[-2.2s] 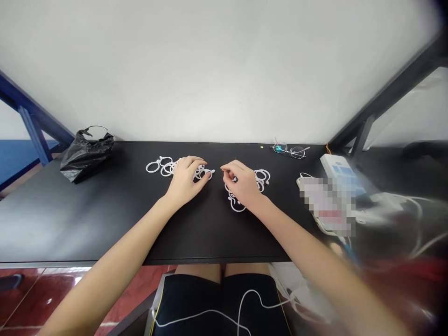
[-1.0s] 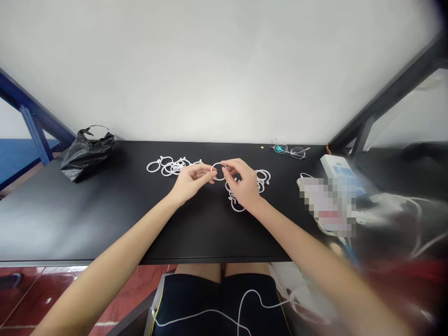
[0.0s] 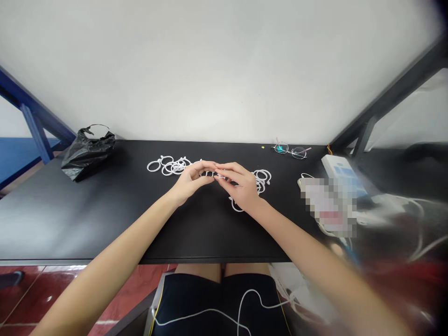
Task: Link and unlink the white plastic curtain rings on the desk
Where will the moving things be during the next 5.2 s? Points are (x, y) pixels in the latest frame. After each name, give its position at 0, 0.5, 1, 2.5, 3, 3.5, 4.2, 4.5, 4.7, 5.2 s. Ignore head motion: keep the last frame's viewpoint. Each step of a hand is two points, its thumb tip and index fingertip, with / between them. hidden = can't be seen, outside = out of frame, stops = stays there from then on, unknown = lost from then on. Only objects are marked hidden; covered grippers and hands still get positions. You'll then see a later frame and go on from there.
white plastic curtain ring: hidden hidden hidden hidden (229, 184) (227, 184) (224, 175) (220, 178) (217, 179) (215, 174)
left hand: (216, 179)/(217, 170) (222, 190)/(225, 179) (223, 187)/(224, 177) (212, 176)/(214, 176) (215, 180)/(217, 182) (215, 180)/(217, 183) (218, 184)/(222, 170) (221, 188)/(219, 174) (220, 186)/(219, 172) (218, 180)/(218, 169)
right hand: (220, 176)/(213, 175) (212, 182)/(213, 183) (214, 179)/(214, 179) (231, 183)/(220, 178) (231, 178)/(222, 177) (233, 181)/(222, 178) (223, 168)/(221, 168) (217, 173)/(217, 173) stops

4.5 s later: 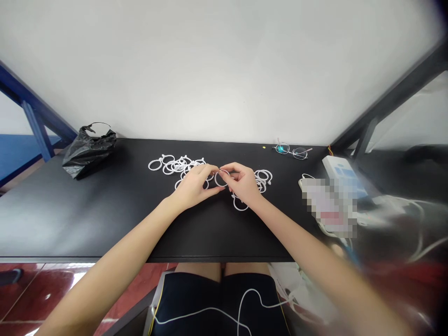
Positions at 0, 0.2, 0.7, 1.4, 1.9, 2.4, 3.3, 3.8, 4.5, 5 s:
white plastic curtain ring: (222, 177) (218, 178) (216, 174) (216, 178) (214, 174) (207, 173) (207, 173) hidden hidden hidden
left hand: (222, 187)/(221, 174) (221, 185)/(220, 172) (220, 180)/(219, 168) (223, 185)/(218, 183) (220, 181)/(214, 174) (210, 177)/(206, 166) (210, 177)/(209, 168) (220, 181)/(221, 168) (222, 181)/(223, 183) (220, 179)/(222, 186)
right hand: (219, 173)/(219, 172) (216, 175)/(214, 170) (218, 175)/(217, 172) (220, 174)/(222, 179) (222, 172)/(221, 172) (220, 175)/(225, 184) (229, 181)/(221, 181) (229, 173)/(219, 174) (227, 176)/(219, 173) (222, 177)/(221, 166)

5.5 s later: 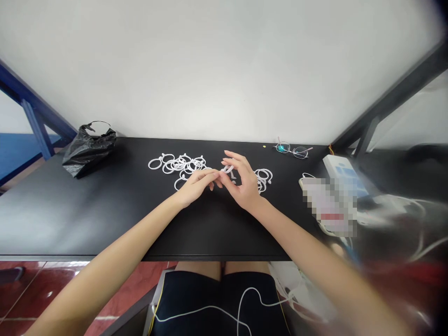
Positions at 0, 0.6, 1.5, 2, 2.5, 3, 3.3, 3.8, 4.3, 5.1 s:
white plastic curtain ring: (227, 169) (232, 160) (228, 174) (223, 168) (220, 167) (217, 169) (217, 169) (217, 166) (201, 167) hidden
white plastic curtain ring: (222, 174) (220, 166) (227, 194) (227, 196) (227, 196) (227, 196) (227, 196) (227, 196) (225, 195) (226, 173)
left hand: (222, 174)/(225, 184) (218, 167)/(218, 176) (231, 202)/(229, 203) (222, 173)/(225, 186) (214, 162)/(215, 175) (215, 165)/(214, 178) (214, 163)/(213, 178) (209, 161)/(209, 173) (202, 167)/(200, 172) (212, 173)/(213, 167)
right hand: (224, 174)/(222, 162) (233, 168)/(227, 163) (231, 169)/(223, 163) (229, 167)/(224, 163) (225, 170)/(219, 166) (222, 169)/(215, 171) (222, 169)/(215, 171) (219, 169)/(219, 162) (215, 192)/(217, 190) (223, 177)/(223, 179)

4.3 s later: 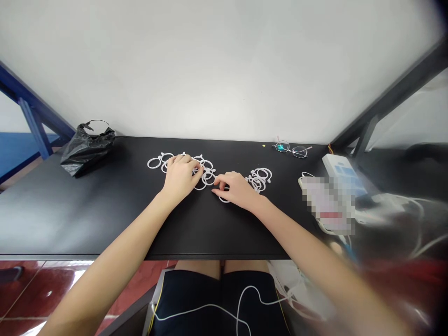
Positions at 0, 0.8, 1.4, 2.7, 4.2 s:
white plastic curtain ring: (225, 194) (226, 172) (220, 166) (212, 167) (208, 162)
left hand: (202, 166)/(200, 171) (211, 172)/(212, 167) (221, 174)/(215, 177) (214, 168)/(209, 178) (210, 167)/(210, 171)
right hand: (214, 191)/(216, 189) (223, 176)/(222, 178) (225, 165)/(224, 164) (231, 158)/(230, 163) (244, 162)/(241, 159)

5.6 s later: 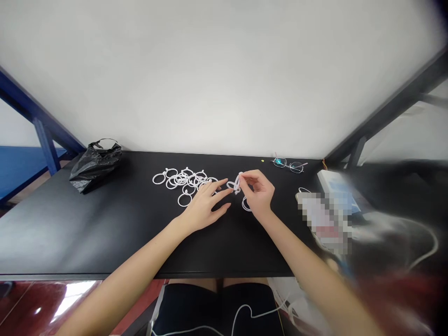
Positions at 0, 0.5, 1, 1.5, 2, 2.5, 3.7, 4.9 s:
white plastic curtain ring: (238, 182) (235, 184) (234, 183) (238, 177) (243, 170) (219, 187) (212, 184) (212, 183)
white plastic curtain ring: (232, 187) (231, 190) (229, 189) (225, 181) (240, 209) (241, 203) (241, 203) hidden
left hand: (227, 204)/(234, 191) (229, 207)/(236, 192) (232, 207)/(238, 199) (216, 185)/(225, 195) (239, 229)/(242, 226) (226, 198)/(222, 180) (218, 184)/(210, 196) (211, 187)/(205, 190)
right hand: (241, 178)/(241, 178) (236, 184)/(235, 183) (236, 186)/(233, 187) (248, 176)/(247, 175) (252, 175)/(250, 175) (230, 195)/(225, 197) (225, 195)/(222, 197) (221, 200)/(225, 203)

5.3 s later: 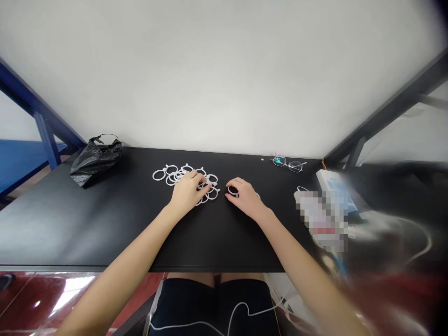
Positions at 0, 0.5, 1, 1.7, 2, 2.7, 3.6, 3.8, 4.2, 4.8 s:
white plastic curtain ring: (233, 190) (238, 187) (226, 186) (219, 188) (219, 189) (219, 187) (208, 185) (207, 186) hidden hidden
white plastic curtain ring: hidden hidden hidden hidden hidden hidden (241, 192) (240, 187) (219, 183) (219, 183)
left hand: (210, 184)/(205, 185) (211, 183)/(206, 184) (220, 189)/(222, 186) (216, 183)/(212, 193) (218, 185)/(217, 194) (218, 186)/(218, 192) (218, 189)/(208, 181) stops
right hand: (228, 193)/(225, 190) (234, 190)/(233, 184) (220, 193)/(222, 182) (223, 185)/(223, 187) (222, 187)/(224, 189) (222, 187)/(221, 186) (235, 204)/(241, 215) (233, 193)/(238, 203) (245, 173)/(249, 176) (247, 178)/(245, 177)

